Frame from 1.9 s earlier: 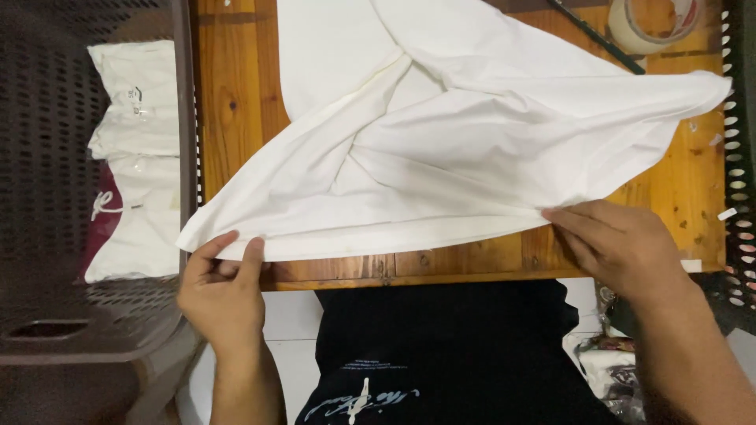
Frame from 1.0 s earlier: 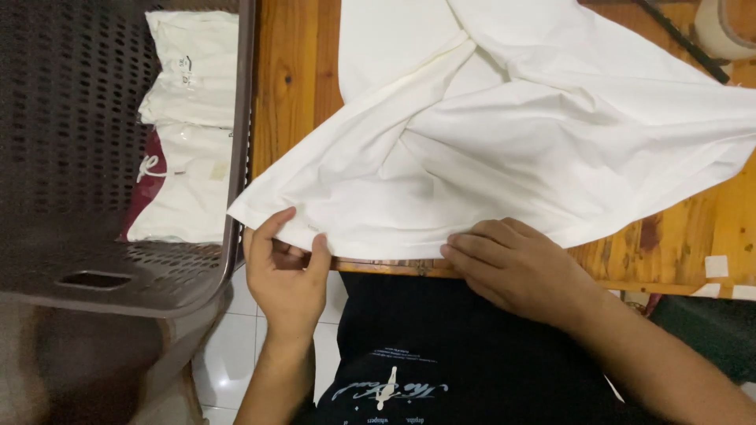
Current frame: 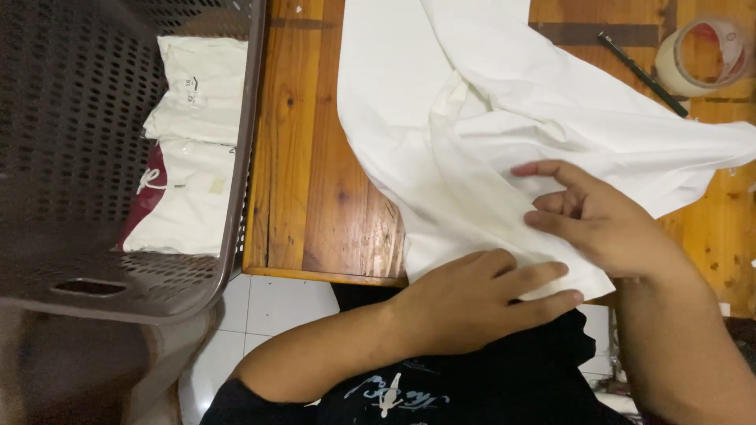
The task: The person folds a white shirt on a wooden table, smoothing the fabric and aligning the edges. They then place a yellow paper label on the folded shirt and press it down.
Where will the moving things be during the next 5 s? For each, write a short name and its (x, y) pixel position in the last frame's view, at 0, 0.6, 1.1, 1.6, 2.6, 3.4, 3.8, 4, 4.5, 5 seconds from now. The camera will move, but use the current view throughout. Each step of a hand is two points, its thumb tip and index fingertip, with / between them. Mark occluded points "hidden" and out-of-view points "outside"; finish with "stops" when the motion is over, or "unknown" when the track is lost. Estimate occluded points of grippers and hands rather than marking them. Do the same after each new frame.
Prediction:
white shirt: (490, 142) (498, 142) (498, 145) (502, 133) (467, 130) (470, 117) (464, 119) (464, 122) (468, 121) (467, 127)
left hand: (521, 301)/(574, 297) (492, 261)/(517, 249) (465, 215)/(456, 189) (369, 69)/(373, 78) (331, 105)/(325, 85) (368, 189)/(364, 158) (389, 284)/(385, 258) (416, 276)/(390, 262) (427, 267)/(401, 232) (409, 269)/(401, 254)
right hand: (528, 218)/(508, 178) (625, 190)/(637, 192) (442, 289)/(479, 295) (466, 264)/(464, 228) (430, 277)/(455, 270) (407, 277)/(404, 251) (408, 253)/(403, 240) (404, 258)/(406, 241) (421, 241)/(428, 230) (429, 256)/(424, 236)

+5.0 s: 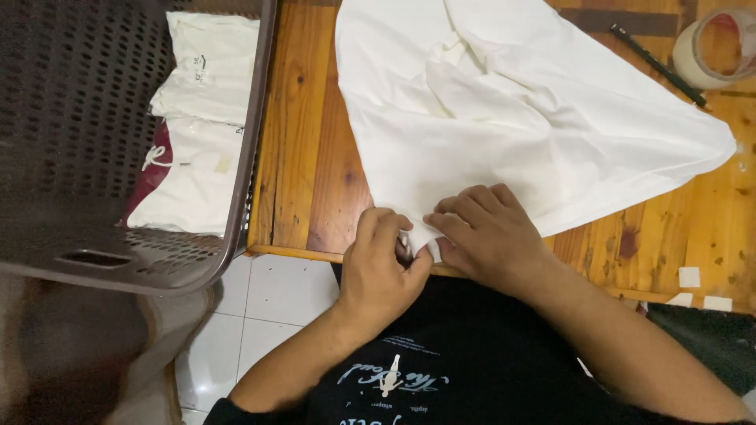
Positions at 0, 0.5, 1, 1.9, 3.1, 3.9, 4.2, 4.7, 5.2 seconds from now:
white shirt: (484, 106) (483, 119) (481, 127) (497, 125) (490, 126) (477, 122) (487, 124) (503, 132) (508, 134)
left hand: (418, 249)/(410, 233) (402, 261)/(413, 256) (383, 275)/(394, 256) (611, 390)/(626, 362) (457, 89)/(480, 89) (452, 70)/(458, 48) (484, 70)/(480, 57) (499, 70)/(502, 32) (513, 56)/(543, 42)
right hand: (437, 238)/(433, 218) (512, 218)/(500, 198) (552, 228)/(535, 213) (575, 228)/(513, 209) (694, 121)/(725, 100) (539, 183)/(546, 147) (601, 142)/(623, 109) (717, 138)/(730, 143) (738, 150)/outside

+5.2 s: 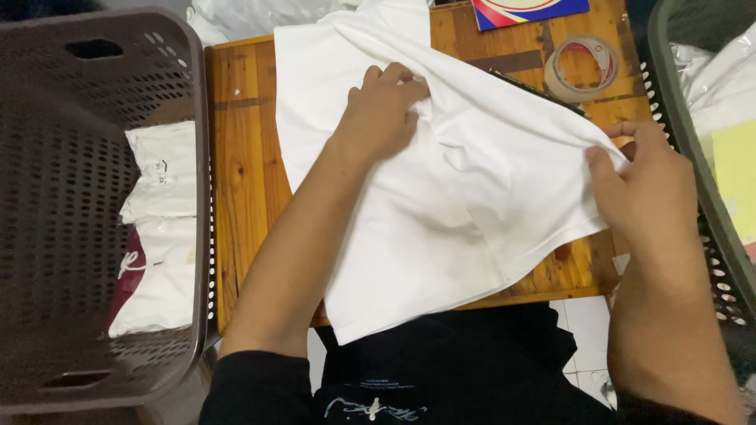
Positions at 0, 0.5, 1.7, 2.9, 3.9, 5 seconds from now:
white shirt: (419, 177) (422, 173) (367, 173) (404, 163) (365, 172) (390, 170)
black and white thread snips: hidden hidden (516, 142) (516, 142) (557, 96) (619, 102)
dark green pencil: (537, 93) (537, 93) (537, 93) (537, 93) (534, 73) (542, 87)
left hand: (405, 114)/(426, 98) (404, 170)/(411, 141) (324, 209)/(323, 189) (345, 129)/(333, 122) (303, 137)/(297, 128) (503, 217)/(495, 213)
right hand: (597, 153)/(612, 136) (550, 202)/(587, 174) (450, 256)/(465, 198) (553, 190)/(550, 188) (534, 113)/(545, 103) (557, 194)/(574, 156)

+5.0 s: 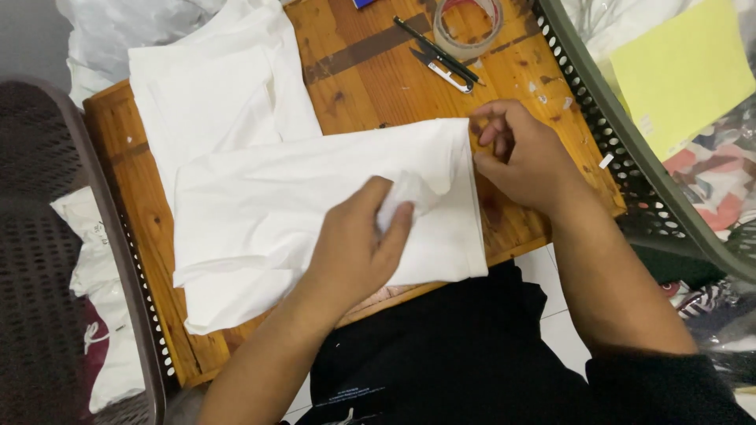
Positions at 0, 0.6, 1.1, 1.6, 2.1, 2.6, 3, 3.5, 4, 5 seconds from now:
white shirt: (289, 189) (283, 193) (269, 186) (287, 190) (288, 194) (285, 195) (293, 197) (284, 198) (284, 211) (292, 214)
left hand: (406, 210)/(401, 206) (400, 161)/(390, 155) (398, 70)/(396, 71) (463, 272)/(476, 258) (470, 300)/(459, 285) (405, 239)/(381, 177) (439, 292)/(419, 200) (321, 279)/(326, 232) (278, 284)/(289, 278) (215, 297)/(219, 300)
right hand: (474, 162)/(480, 120) (461, 125)/(456, 110) (451, 137)/(443, 119) (475, 127)/(479, 118) (455, 132)/(467, 129) (476, 151)/(477, 129) (462, 128)/(473, 133) (409, 135)/(409, 120) (451, 93)/(459, 104) (418, 308)/(378, 277)

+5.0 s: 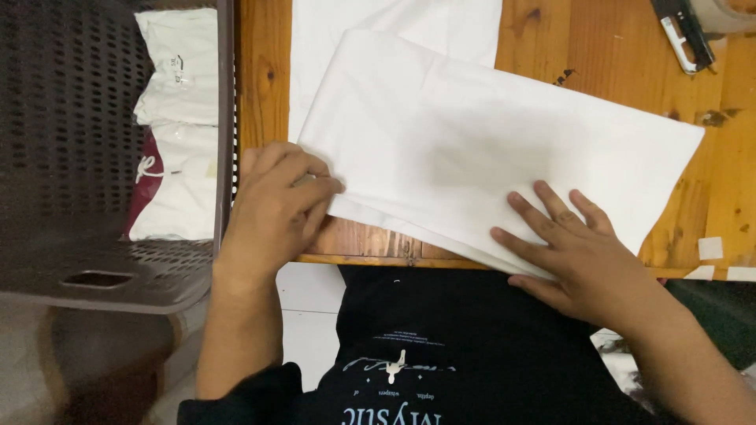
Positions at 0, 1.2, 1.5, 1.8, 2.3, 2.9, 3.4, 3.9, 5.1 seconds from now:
white shirt: (443, 130) (456, 142) (462, 139) (477, 141) (512, 167) (543, 130) (561, 122) (541, 123) (525, 121)
left hand: (331, 185)/(339, 190) (347, 137)/(362, 114) (393, 3)/outside (379, 11)/outside (342, 106)/(329, 80) (486, 81)/(482, 22) (488, 172)/(498, 168) (390, 46)/outside (700, 284)/(730, 283)
right hand: (517, 282)/(493, 235) (737, 149)/outside outside outside outside outside (671, 203)/(670, 202) (646, 221)/(661, 166) (531, 400)/(506, 381)

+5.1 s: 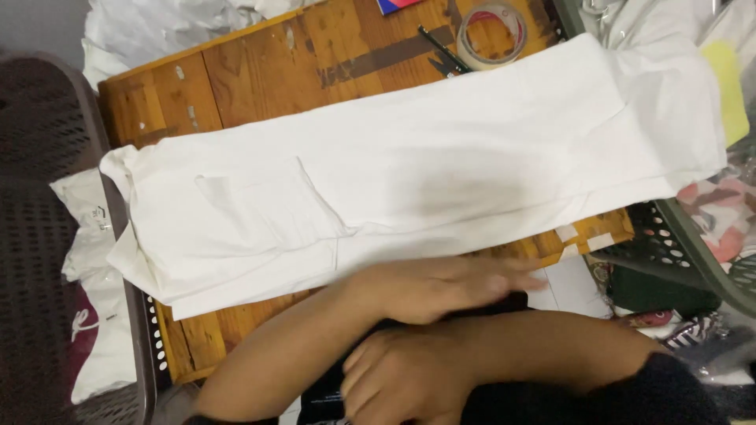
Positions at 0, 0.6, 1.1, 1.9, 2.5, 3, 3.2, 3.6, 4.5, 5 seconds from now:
black and white thread snips: (444, 70) (444, 70) (437, 71) (313, 221) hidden hidden hidden (445, 156) (526, 138) (526, 138)
left hand: (490, 292)/(534, 277) (502, 349)/(501, 332) (431, 212)/(429, 161) (384, 261)/(393, 227) (463, 267)/(481, 232) (462, 269)/(482, 231) (461, 272)/(482, 231) (469, 275)/(486, 234) (472, 266)/(494, 223) (462, 260)/(482, 220)
right hand: outside outside/(398, 411) (444, 70)/(453, 70) (333, 227)/(339, 213) (319, 283)/(319, 286) (341, 285)/(328, 274) (300, 297)/(293, 292) (447, 174)/(444, 153) outside unknown

